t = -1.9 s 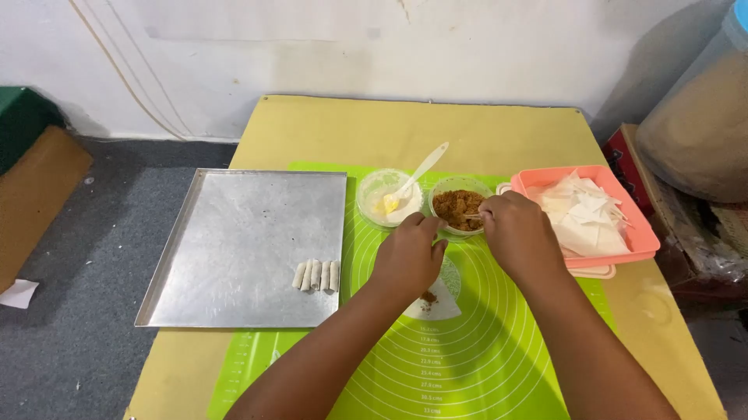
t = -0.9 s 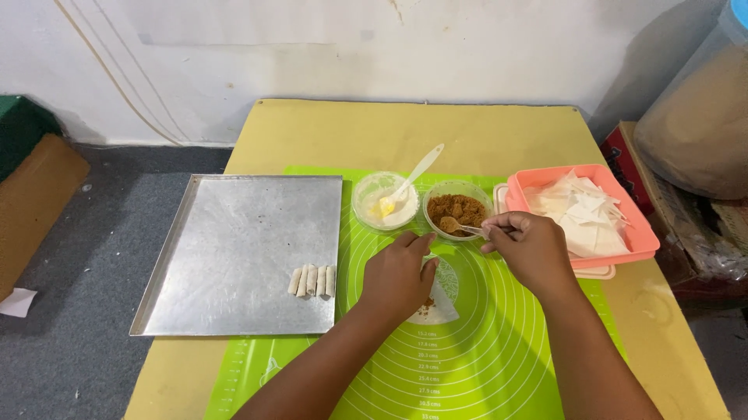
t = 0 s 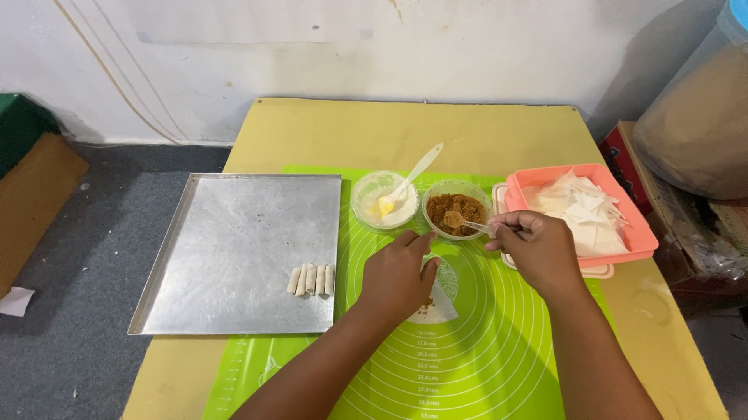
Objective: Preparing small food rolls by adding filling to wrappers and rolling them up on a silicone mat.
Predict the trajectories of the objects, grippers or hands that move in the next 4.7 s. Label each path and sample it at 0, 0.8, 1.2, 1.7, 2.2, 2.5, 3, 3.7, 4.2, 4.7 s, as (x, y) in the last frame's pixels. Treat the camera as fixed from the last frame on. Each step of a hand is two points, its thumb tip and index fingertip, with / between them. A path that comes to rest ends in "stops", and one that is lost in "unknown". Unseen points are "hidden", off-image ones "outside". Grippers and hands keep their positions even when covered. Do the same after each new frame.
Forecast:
small clear plastic spoon: (470, 224) (446, 294) (447, 295) (447, 286) (477, 223) (467, 218) (473, 219) stops
triangular white pastry wrapper: (435, 304) (435, 304) (435, 304) (435, 304) (435, 304) (435, 304) (435, 304) (429, 301) (430, 296) (425, 293)
left hand: (434, 259)/(431, 237) (399, 293)/(398, 288) (400, 292)/(397, 287) (402, 292)/(401, 281) (400, 288)/(397, 278) (394, 294)/(391, 288) (403, 311)/(395, 301) (403, 306)/(399, 310) (414, 302)/(413, 290) (407, 300)/(404, 270)
right hand: (499, 233)/(492, 227) (472, 287)/(465, 286) (477, 289)/(467, 288) (475, 286)/(469, 285) (502, 225)/(498, 220) (488, 226)/(485, 219) (449, 303)/(461, 302) (451, 305)/(454, 308) (448, 300)/(444, 292) (445, 301)/(441, 291)

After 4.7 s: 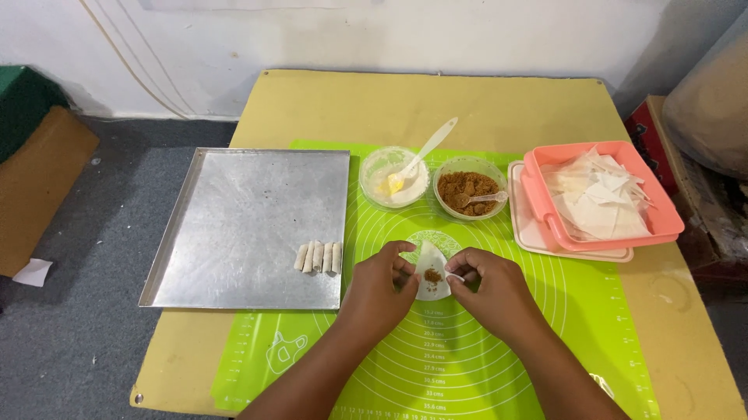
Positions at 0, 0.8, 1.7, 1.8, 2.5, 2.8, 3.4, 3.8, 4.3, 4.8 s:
left hand: (414, 280)/(411, 250) (416, 286)/(410, 251) (418, 288)/(412, 252) (420, 286)/(413, 253) (425, 294)/(425, 264) (425, 292)/(427, 291) (417, 302)/(420, 300) (414, 301)/(413, 301) (424, 298)/(422, 294) (426, 291)/(424, 291)
right hand: (453, 282)/(449, 272) (452, 289)/(446, 277) (431, 292)/(427, 283) (434, 294)/(429, 288) (447, 295)/(438, 280) (453, 291)/(442, 288) (443, 311)/(435, 298) (443, 304)/(439, 296) (444, 298)/(443, 295) (445, 296)/(444, 292)

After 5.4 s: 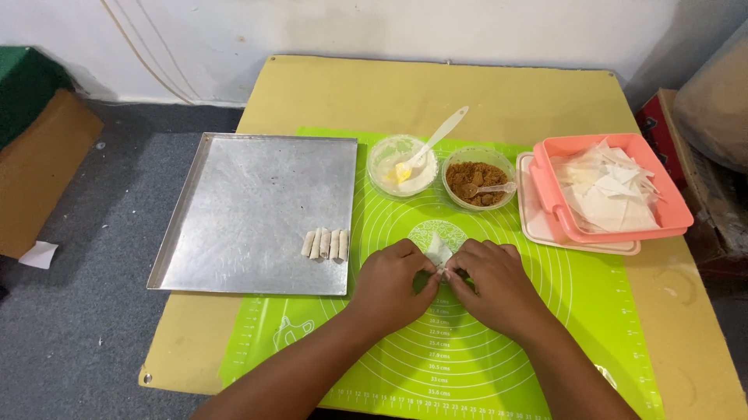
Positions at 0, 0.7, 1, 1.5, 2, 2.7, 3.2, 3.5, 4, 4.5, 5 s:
left hand: (434, 278)/(431, 274) (430, 274)/(434, 273) (431, 277)/(430, 274) (428, 274)/(429, 270) (430, 270)/(424, 270) (430, 267)/(428, 267) (432, 270)/(429, 268) (429, 272)/(430, 267) (429, 269)/(429, 265) (432, 264)/(428, 262) (432, 261)/(427, 263)
right hand: (452, 278)/(451, 277) (456, 276)/(452, 269) (451, 279)/(447, 275) (449, 277)/(450, 273) (451, 275)/(454, 272) (455, 276)/(450, 269) (456, 277)/(456, 274) (458, 277)/(456, 270) (457, 278)/(453, 269) (454, 273)/(450, 266) (457, 267)/(451, 262)

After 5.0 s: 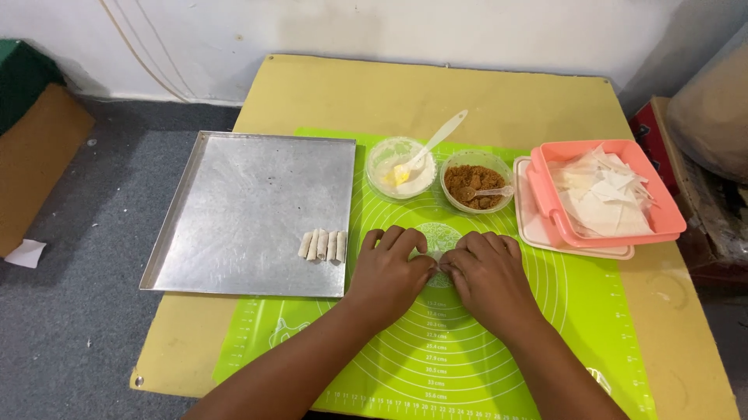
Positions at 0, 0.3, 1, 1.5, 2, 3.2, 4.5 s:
triangular white pastry wrapper: (438, 262) (438, 262) (440, 255) (440, 251) (439, 246) (440, 255) (276, 235)
left hand: (431, 265)/(425, 267) (429, 263)/(426, 265) (430, 257)/(426, 259) (436, 262)/(432, 250) (436, 271)/(429, 248) (440, 263)/(438, 251) (284, 239)/(281, 225)
right hand: (455, 271)/(450, 266) (452, 270)/(451, 264) (455, 262)/(452, 254) (459, 256)/(450, 251) (456, 252)/(448, 248) (452, 261)/(437, 263) (342, 273)/(329, 245)

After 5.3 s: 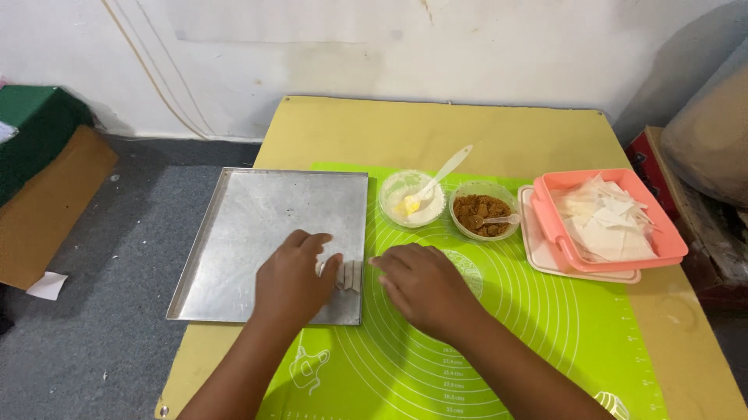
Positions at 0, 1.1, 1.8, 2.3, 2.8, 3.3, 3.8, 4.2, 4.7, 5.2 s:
triangular white pastry wrapper: hidden hidden (620, 231) (628, 214) (522, 225) (484, 261) (437, 299) (443, 297) (454, 273) (455, 283)
left hand: (337, 257)/(327, 240) (619, 267)/(598, 236) (612, 260)/(593, 236) (621, 257)/(614, 202) (507, 224)/(506, 197) (443, 255)/(440, 229) (429, 266)/(433, 258) (431, 286)/(431, 276) (442, 303)/(444, 294) (459, 315)/(448, 315)
right hand: (383, 278)/(379, 267) (628, 232)/(632, 237) (638, 230)/(644, 237) (647, 220)/(639, 222) (574, 210)/(570, 201) (498, 255)/(496, 249) (483, 266)/(473, 260) (466, 302)/(464, 299) (476, 293)/(463, 285) (475, 290)/(462, 281)

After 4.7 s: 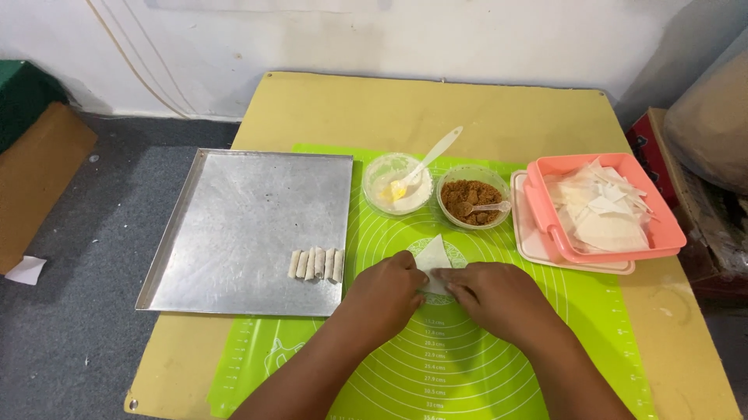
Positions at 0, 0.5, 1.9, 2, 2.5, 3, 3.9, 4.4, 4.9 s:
triangular white pastry wrapper: (434, 266) (435, 276) (431, 285) stops
pastry brush with yellow bristles: (425, 161) (425, 161) (427, 166) (421, 172) (468, 176) (491, 178) (488, 226) (479, 234) (475, 229)
left hand: (421, 297)/(423, 287) (438, 310)/(427, 309) (365, 195)/(360, 181) (366, 193)/(360, 177) (365, 192)/(357, 173) (355, 189)/(347, 170) (383, 228)/(372, 235) (419, 275)/(391, 268) (418, 275)/(392, 266)
right hand: (456, 287)/(444, 278) (456, 283)/(444, 273) (435, 147)/(433, 147) (432, 156)/(429, 158) (500, 164)/(493, 164) (524, 166)/(520, 162) (522, 205)/(509, 209) (508, 211)/(495, 215) (504, 210)/(491, 216)

